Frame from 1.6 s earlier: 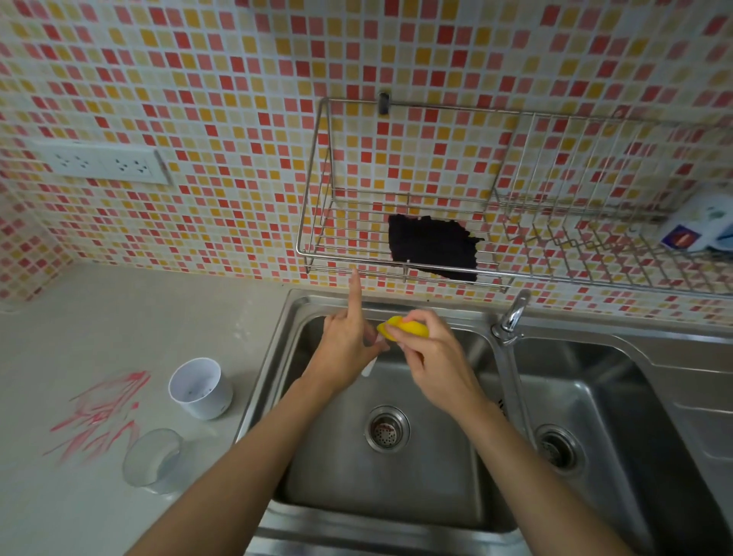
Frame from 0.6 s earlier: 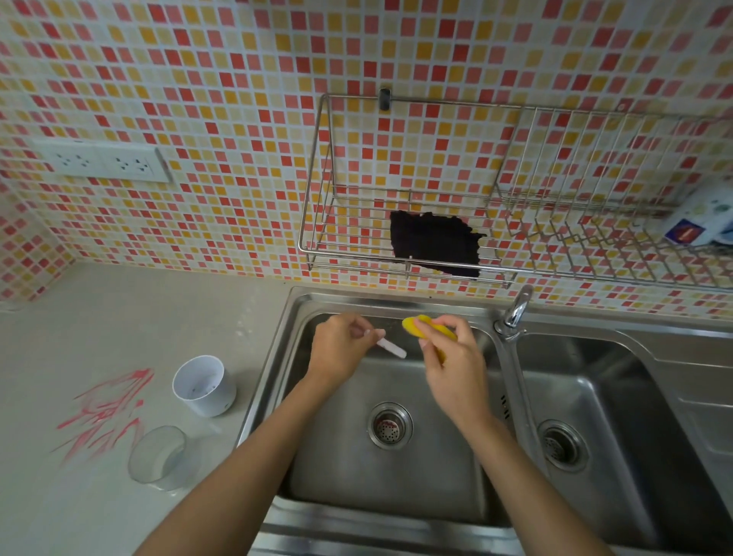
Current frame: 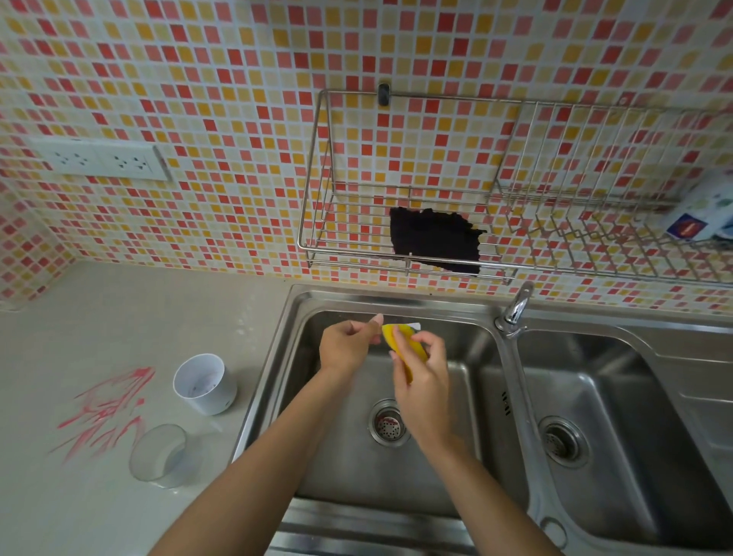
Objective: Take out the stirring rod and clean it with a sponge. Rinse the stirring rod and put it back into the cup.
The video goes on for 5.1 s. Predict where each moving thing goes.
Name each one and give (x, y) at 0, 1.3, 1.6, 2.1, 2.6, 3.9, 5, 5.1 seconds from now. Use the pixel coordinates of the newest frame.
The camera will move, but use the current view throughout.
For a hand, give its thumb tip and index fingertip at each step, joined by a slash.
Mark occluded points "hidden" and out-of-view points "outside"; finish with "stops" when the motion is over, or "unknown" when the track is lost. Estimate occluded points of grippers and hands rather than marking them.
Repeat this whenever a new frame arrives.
yellow and green sponge: (402, 339) (424, 319) (423, 313) (417, 322) (415, 323) (365, 361) (525, 346) (516, 340)
white stirring rod: (395, 327) (406, 326) (403, 320) (401, 324) (405, 335) (338, 354) (493, 351) (497, 348)
left hand: (378, 313)/(380, 334) (394, 335)/(396, 317) (402, 320)/(406, 322) (401, 319)/(410, 326) (399, 344)/(399, 330) (321, 338)/(322, 358) (488, 350)/(486, 344) (495, 348)/(494, 342)
right hand: (397, 353)/(397, 325) (426, 327)/(418, 307) (424, 334)/(422, 299) (414, 344)/(413, 309) (424, 340)/(417, 321) (358, 376)/(372, 339) (525, 355)/(537, 336) (516, 350)/(523, 329)

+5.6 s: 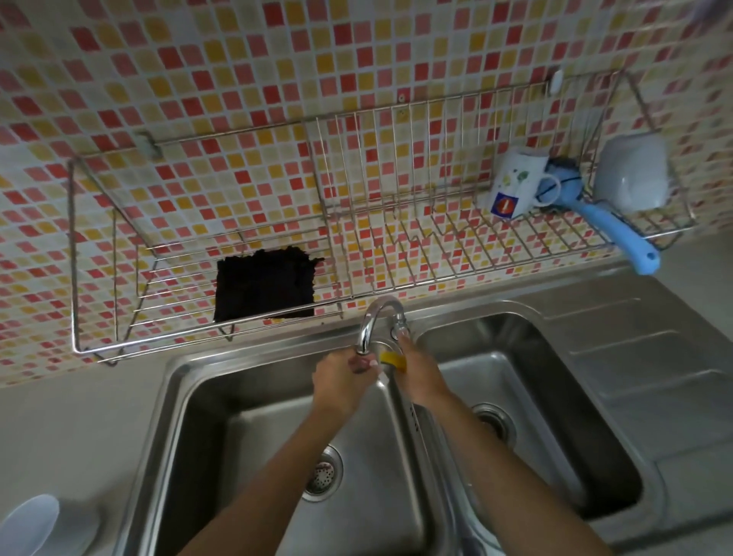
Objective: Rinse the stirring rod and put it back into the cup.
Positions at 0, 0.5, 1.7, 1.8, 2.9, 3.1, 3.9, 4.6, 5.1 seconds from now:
yellow and green sponge: (393, 360) (408, 357) (375, 394) (371, 398) (385, 397) (398, 375) (408, 353) (348, 440) (137, 299)
white stirring rod: (377, 367) (371, 374) (302, 405) (291, 413) (319, 406) (328, 403) (353, 391) (265, 473) (148, 461)
left hand: (381, 366)/(376, 360) (366, 370)/(367, 359) (288, 397)/(285, 388) (277, 403)/(273, 394) (302, 400)/(300, 392) (312, 398)/(311, 389) (354, 392)/(357, 383) (272, 465)/(263, 460) (136, 442)/(130, 444)
right hand: (384, 366)/(392, 334) (404, 365)/(407, 334) (363, 379)/(359, 362) (360, 375)/(350, 377) (371, 404)/(357, 394) (385, 379)/(376, 369) (398, 359)/(393, 355) (342, 452)/(347, 439) (120, 281)/(140, 267)

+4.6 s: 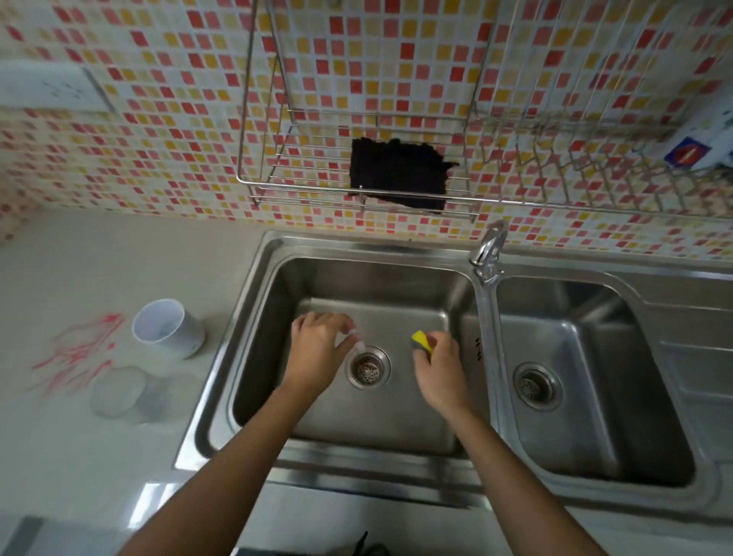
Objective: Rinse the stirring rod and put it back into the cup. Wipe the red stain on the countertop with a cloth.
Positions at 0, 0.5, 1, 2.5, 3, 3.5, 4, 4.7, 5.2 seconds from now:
yellow and green sponge: (421, 342) (296, 142) (307, 167) (316, 167) stops
white stirring rod: (352, 340) (271, 293) (214, 288) hidden hidden hidden hidden hidden hidden
white plastic cup-shaped top: (167, 327) (167, 327) (167, 327) (182, 351) (156, 347) (122, 345) (133, 345) stops
clear plastic cup: (127, 393) (127, 393) (127, 393) (133, 396) (154, 356) (136, 365) (144, 368) (159, 371) (159, 371)
left hand: (359, 336)/(352, 330) (266, 274)/(258, 275) (205, 271)/(202, 271) (97, 433)/(110, 368) (151, 382)/(147, 335) (143, 377)/(134, 330) (152, 371)/(146, 335) (78, 326)/(67, 294) (230, 290)/(222, 246)
right hand: (418, 348)/(423, 340) (294, 117)/(309, 112) (316, 135)/(342, 129) (153, 381)/(188, 328) (146, 373)/(144, 315) (103, 365)/(108, 318) (117, 366)/(133, 317) (168, 316)/(195, 280) (313, 299)/(340, 260)

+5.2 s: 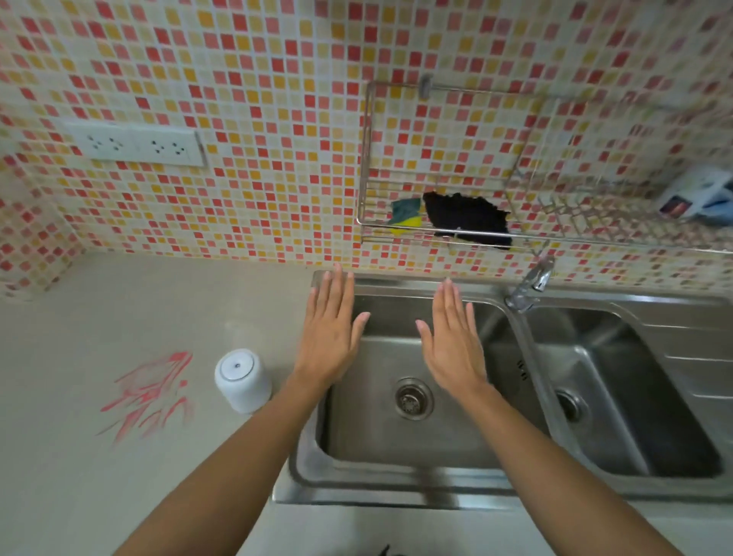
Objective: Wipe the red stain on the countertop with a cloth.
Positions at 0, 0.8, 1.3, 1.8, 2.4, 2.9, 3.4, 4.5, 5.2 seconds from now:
white plastic cup-shaped top: (242, 377) (242, 377) (242, 377) (242, 377) (226, 343) (73, 317) (21, 309) (10, 320) (8, 314)
clear plastic cup: (252, 401) hidden hidden hidden hidden (123, 337) (69, 332) hidden hidden
black cloth: (467, 218) (460, 215) (457, 188) (302, 391) (278, 411) (234, 465) (200, 425) (188, 317) (233, 289)
left hand: (364, 311)/(346, 275) (440, 206)/(406, 166) (422, 254)/(394, 206) (262, 360)/(227, 315) (246, 372)/(224, 328) (114, 337)/(66, 309) (65, 325)/(9, 298) (51, 338)/outside (49, 333)/outside
right hand: (423, 319)/(444, 286) (441, 228)/(449, 205) (485, 192)/(480, 178) (311, 402)/(309, 392) (233, 426)/(243, 396) (176, 484)/(197, 445) (142, 440)/(160, 404) (139, 327)/(158, 306) (187, 295)/(204, 278)

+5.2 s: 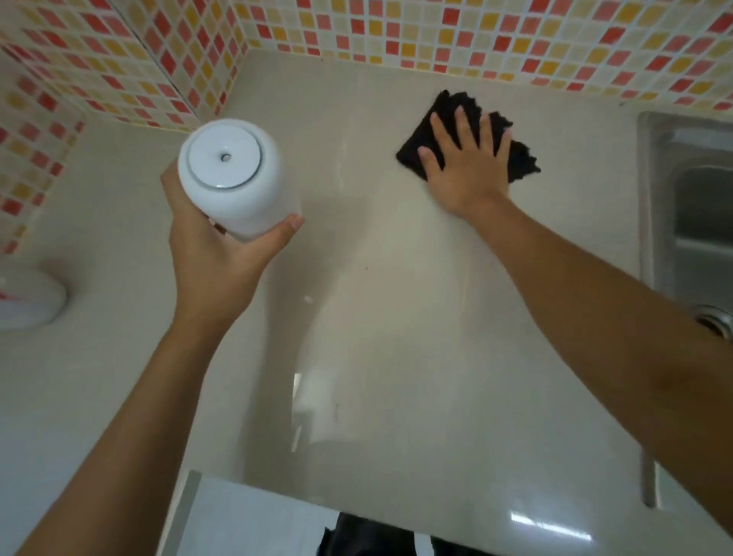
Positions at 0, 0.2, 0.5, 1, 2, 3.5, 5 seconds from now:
white plastic cup-shaped top: (234, 174) (202, 166) (224, 160) (211, 168) (291, 146) (283, 134) (496, 239)
clear plastic cup: hidden hidden hidden (265, 206) (335, 199) (326, 195) hidden
black cloth: (467, 142) (414, 270) (369, 382) (415, 170) (461, 394) (450, 165) (583, 428)
left hand: (297, 215)/(203, 148) (271, 209)/(168, 144) (286, 199)/(189, 129) (280, 207)/(186, 141) (350, 190)/(266, 126) (349, 187)/(263, 100) (541, 292)/(475, 207)
right hand: (428, 149)/(443, 119) (372, 286)/(387, 244) (322, 422)/(318, 366) (372, 182)/(383, 150) (409, 425)/(413, 366) (409, 179)/(425, 146) (539, 418)/(578, 372)

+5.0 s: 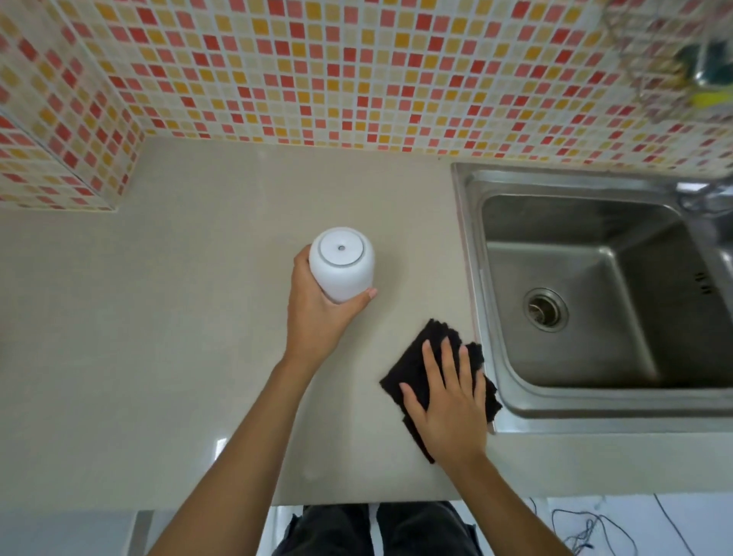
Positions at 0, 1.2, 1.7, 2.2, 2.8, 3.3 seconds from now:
white plastic cup-shaped top: (341, 261) (375, 277) (373, 283) stops
black cloth: (440, 385) (434, 366) (435, 364) (567, 312) outside outside
left hand: (376, 291)/(324, 242) (405, 309)/(361, 257) (403, 340)/(378, 339) (531, 284)/(529, 274) outside outside
right hand: (409, 386)/(434, 347) (426, 322)/(438, 321) (441, 328)/(440, 321) (579, 308)/(581, 280) outside outside

